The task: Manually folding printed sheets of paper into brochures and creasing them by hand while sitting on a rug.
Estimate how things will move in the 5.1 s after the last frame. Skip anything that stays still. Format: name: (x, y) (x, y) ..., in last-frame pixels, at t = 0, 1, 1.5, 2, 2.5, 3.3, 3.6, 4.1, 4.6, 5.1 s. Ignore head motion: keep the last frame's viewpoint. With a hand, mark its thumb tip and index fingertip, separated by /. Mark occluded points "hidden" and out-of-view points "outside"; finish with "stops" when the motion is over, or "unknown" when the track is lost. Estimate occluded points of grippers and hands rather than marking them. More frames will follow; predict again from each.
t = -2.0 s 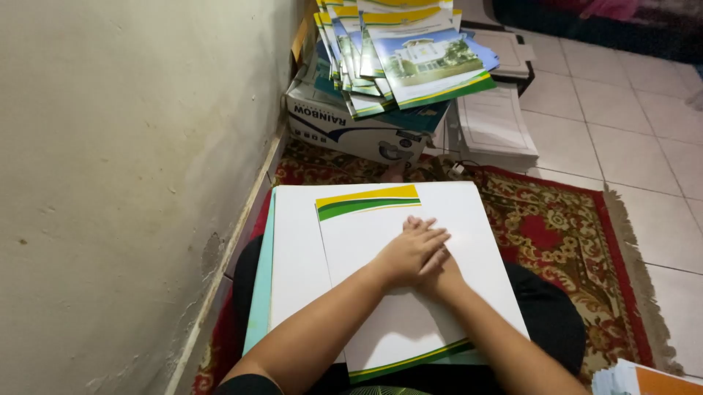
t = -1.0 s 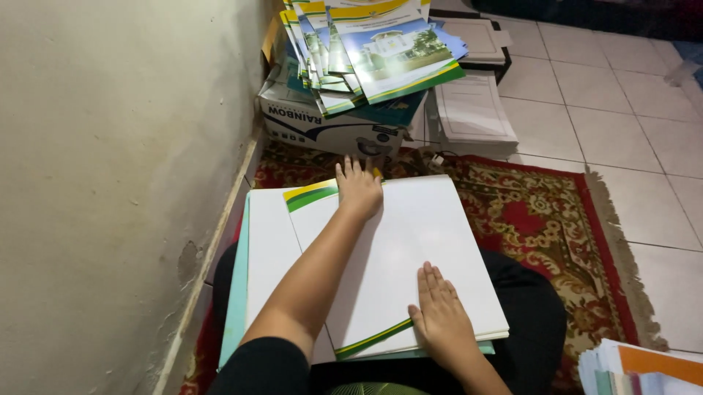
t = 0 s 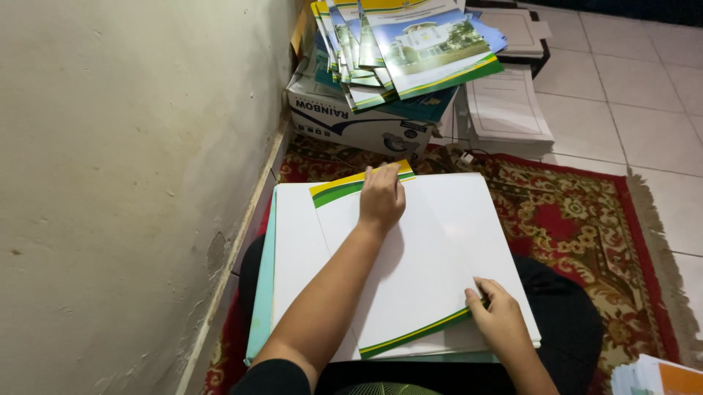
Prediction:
green and yellow printed brochure: (390, 261) (441, 241) (461, 209) (429, 45) (404, 34) stops
green and yellow printed brochure: hidden (379, 267) (379, 267) (379, 267) (379, 267) (391, 259) (392, 263) (442, 252) (414, 265) (400, 269)
left hand: (397, 182)/(401, 166) (436, 265)/(435, 282) (358, 187)/(401, 175) (366, 180)/(408, 189) (392, 179)/(419, 181) (421, 201)/(429, 214) (434, 221)/(443, 237) (423, 224)/(435, 231) (342, 239)/(316, 210) (440, 222)/(438, 197)
right hand: (469, 292)/(472, 281) (521, 309)/(508, 303) (489, 288)/(494, 278) (457, 120)/(427, 129) (386, 247)/(388, 226) (513, 282)/(527, 264) (501, 300)/(495, 275) (495, 279)/(475, 272) (472, 295)/(471, 269) (468, 307)/(464, 267)

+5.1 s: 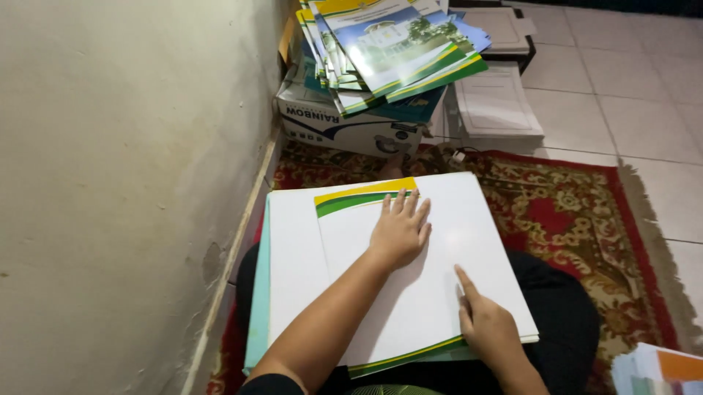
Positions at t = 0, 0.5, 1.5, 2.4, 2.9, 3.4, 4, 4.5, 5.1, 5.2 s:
left hand: (431, 225)/(428, 200) (428, 221)/(421, 195) (428, 212)/(419, 189) (397, 196)/(387, 175) (394, 195)/(388, 178) (398, 195)/(390, 177) (429, 210)/(425, 186) (413, 223)/(405, 196) (403, 229)/(401, 202) (403, 228)/(401, 200)
right hand: (463, 307)/(457, 268) (440, 277)/(440, 244) (428, 290)/(433, 258) (419, 269)/(426, 239) (394, 203)/(391, 179) (413, 258)/(424, 230) (429, 277)/(437, 244) (437, 301)/(447, 265) (407, 221)/(415, 194) (418, 248)/(428, 221)

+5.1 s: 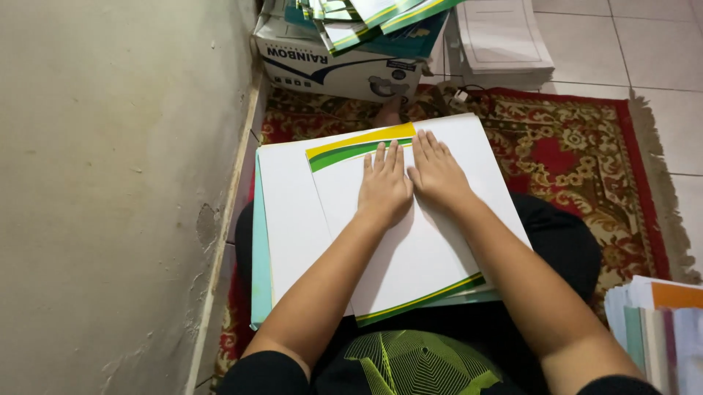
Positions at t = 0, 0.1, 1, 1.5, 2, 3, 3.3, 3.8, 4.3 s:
green and yellow printed brochure: (393, 219) (392, 219) (390, 228) (403, 218) (394, 159) (422, 99) outside outside outside
left hand: (403, 178)/(400, 149) (403, 177)/(401, 147) (440, 207)/(437, 173) (438, 198)/(444, 158) (436, 214)/(452, 234) (350, 158)/(388, 169) (359, 157)/(398, 170) (391, 166)/(404, 150) (442, 189)/(426, 149)
right hand: (407, 170)/(415, 140) (419, 197)/(429, 168) (458, 255)/(465, 225) (474, 226)/(478, 237) (482, 253)/(478, 226) (459, 180)/(473, 156) (446, 28)/(470, 17) (401, 206)/(402, 176) (446, 264)/(442, 219)

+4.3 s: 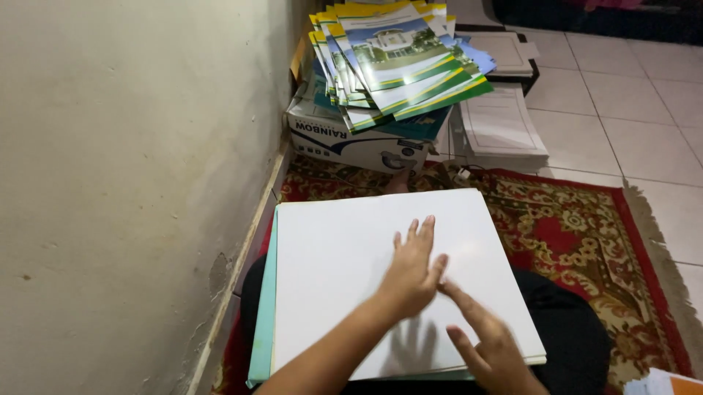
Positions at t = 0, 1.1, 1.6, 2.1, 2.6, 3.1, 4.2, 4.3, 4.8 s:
green and yellow printed brochure: (395, 283) (410, 280) (421, 276) (443, 266) (433, 265) (416, 271) (389, 286) stops
stack of large white sheets: (395, 285) (381, 289) (383, 286) (397, 280) (390, 278) stops
left hand: (447, 257)/(432, 219) (428, 258)/(412, 273) (437, 262)/(440, 267) (428, 259)/(429, 270) (426, 258)/(420, 267) (402, 271)/(401, 282) (411, 227)/(409, 204) (406, 221)/(398, 197) (399, 218)/(387, 192)
right hand: (450, 331)/(447, 285) (411, 336)/(432, 288) (416, 325)/(443, 285) (485, 312)/(514, 280) (482, 311)/(482, 283) (516, 285)/(488, 272) (412, 262)/(417, 233) (409, 253)/(413, 224) (402, 253)/(403, 223)

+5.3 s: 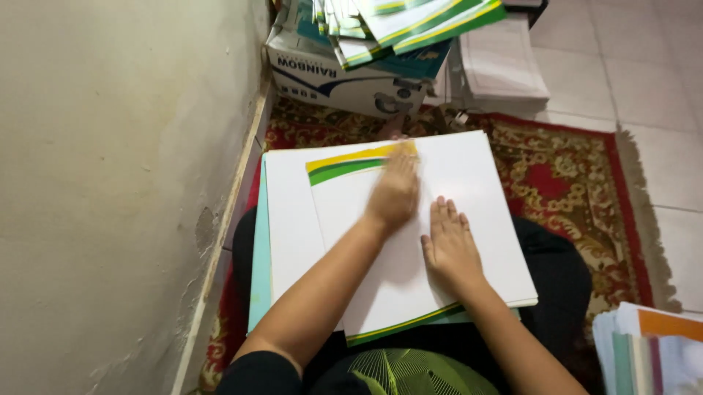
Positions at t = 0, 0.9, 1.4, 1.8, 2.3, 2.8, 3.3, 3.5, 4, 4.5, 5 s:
left hand: (419, 180)/(419, 159) (406, 177)/(387, 151) (423, 190)/(439, 169) (407, 161)/(398, 188) (409, 157)/(402, 184) (392, 178)/(394, 154) (394, 178)/(390, 153) (401, 170)/(390, 146) (413, 174)/(416, 149) (429, 177)/(435, 158) (375, 160)/(385, 145)
right hand: (423, 238)/(434, 206) (413, 210)/(414, 178) (433, 200)/(404, 182) (425, 257)/(426, 222) (405, 184)/(410, 155) (427, 255)/(432, 223) (407, 180)/(409, 154) (430, 240)/(436, 207) (419, 217)/(425, 189) (406, 176)/(405, 144) (398, 211)/(399, 182)

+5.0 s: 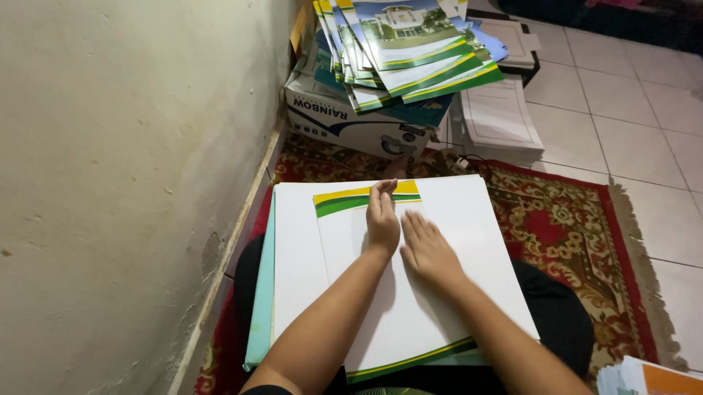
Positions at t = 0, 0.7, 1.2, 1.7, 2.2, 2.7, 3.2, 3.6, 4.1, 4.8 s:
green and yellow printed brochure: (389, 279) (386, 274) (394, 281) (400, 284) (483, 206) (442, 265) (481, 163) (436, 38) (429, 26) (429, 26)
left hand: (383, 197)/(393, 183) (436, 218)/(429, 191) (425, 179)/(415, 157) (433, 184)/(448, 179) (499, 271)/(488, 248) (416, 289)/(421, 292) (378, 202)/(381, 221) (392, 204)/(387, 225) (417, 233)/(448, 240) (403, 294)/(408, 266)
right hand: (401, 247)/(403, 219) (428, 292)/(441, 259) (430, 299)/(444, 266) (448, 308)/(447, 300) (488, 300)/(490, 291) (501, 318)/(467, 311) (479, 250)/(483, 253) (485, 89)/(459, 107) (403, 300)/(418, 240) (482, 303)/(521, 284)

